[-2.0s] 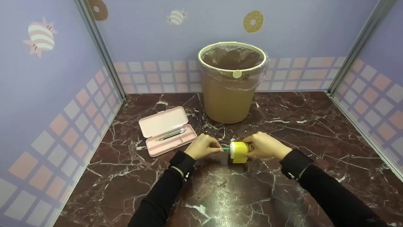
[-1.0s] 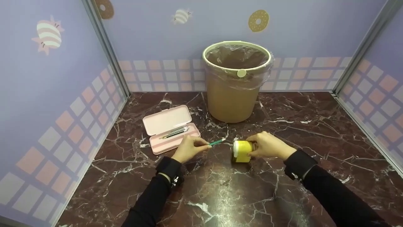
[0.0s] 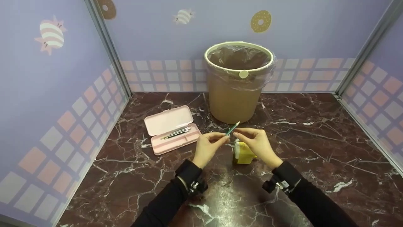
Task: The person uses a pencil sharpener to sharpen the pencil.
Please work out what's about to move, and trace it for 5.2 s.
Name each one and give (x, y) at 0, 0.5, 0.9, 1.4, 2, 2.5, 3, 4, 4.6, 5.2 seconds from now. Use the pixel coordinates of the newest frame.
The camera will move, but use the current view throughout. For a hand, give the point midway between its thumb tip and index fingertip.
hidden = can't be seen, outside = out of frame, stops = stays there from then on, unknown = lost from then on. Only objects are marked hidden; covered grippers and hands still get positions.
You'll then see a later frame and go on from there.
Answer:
green pencil: (232, 129) (232, 131) (226, 135) (224, 138) (222, 141) (210, 138) (193, 134) (175, 134) stops
left hand: (226, 134) (227, 136) (223, 134) (223, 138) (215, 140) (172, 139) (158, 143) (156, 145) stops
right hand: (232, 130) (230, 130) (227, 136) (225, 139) (227, 138) (215, 136) (199, 130) (188, 128) stops

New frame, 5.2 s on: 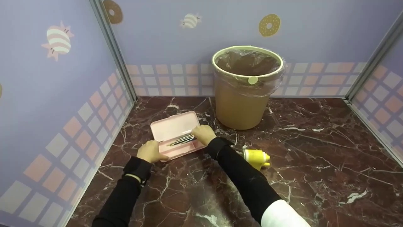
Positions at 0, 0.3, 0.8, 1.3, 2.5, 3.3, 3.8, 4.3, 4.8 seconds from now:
left hand: (161, 152) (162, 152) (163, 153) (177, 150) (232, 155) (239, 152) (237, 153) (238, 158) (236, 155)
right hand: (195, 132) (196, 131) (205, 134) (226, 141) (252, 154) (250, 147) (249, 150) stops

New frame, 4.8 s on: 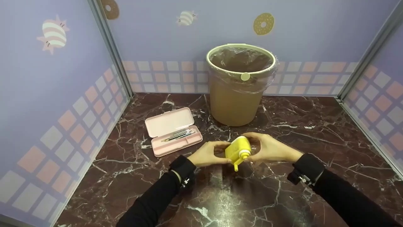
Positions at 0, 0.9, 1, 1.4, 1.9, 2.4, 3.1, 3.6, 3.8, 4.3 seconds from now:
yellow pencil sharpener: (238, 150) (238, 145) (238, 145) (238, 146) (233, 151) (230, 151) (226, 152) stops
left hand: (229, 150) (232, 149) (232, 149) (230, 150) (225, 153) (223, 154) (221, 156) stops
right hand: (241, 145) (239, 142) (239, 142) (237, 143) (241, 148) (232, 153) (228, 153) stops

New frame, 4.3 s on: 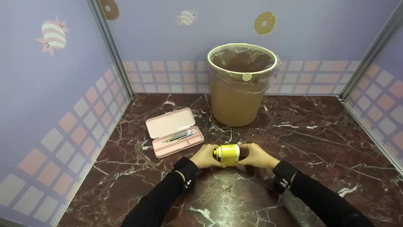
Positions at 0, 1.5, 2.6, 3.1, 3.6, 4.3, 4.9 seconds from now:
clear yellow shavings drawer: (241, 155) (252, 158) (282, 100) (279, 59) (264, 58) hidden hidden
right hand: (231, 156) (254, 158) (284, 99) (281, 57) (268, 57) (246, 52) (246, 56)

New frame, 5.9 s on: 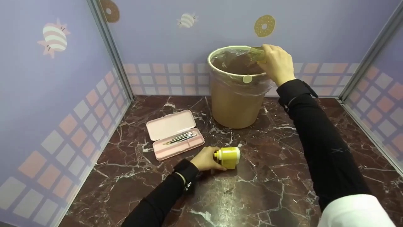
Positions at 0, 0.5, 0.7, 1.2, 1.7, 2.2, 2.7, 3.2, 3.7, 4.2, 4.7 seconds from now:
clear yellow shavings drawer: (258, 54) (263, 57) (265, 59) (275, 70) (268, 112) (251, 154) (246, 159) (244, 159) (241, 159) hidden hidden
right hand: (259, 54) (264, 56) (265, 57) (276, 70) (269, 112) (255, 151) (248, 157) (243, 157) (237, 158) (234, 158) (232, 158)

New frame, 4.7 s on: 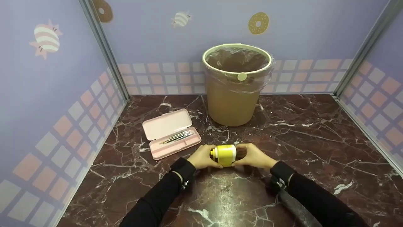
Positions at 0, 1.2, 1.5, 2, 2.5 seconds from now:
yellow pencil sharpener: (225, 154) (245, 146) (268, 137) (292, 132) (295, 132)
left hand: (219, 159) (215, 139) (204, 119) (198, 110) (198, 108)
right hand: (228, 155) (247, 149) (269, 141) (291, 138) (293, 138)

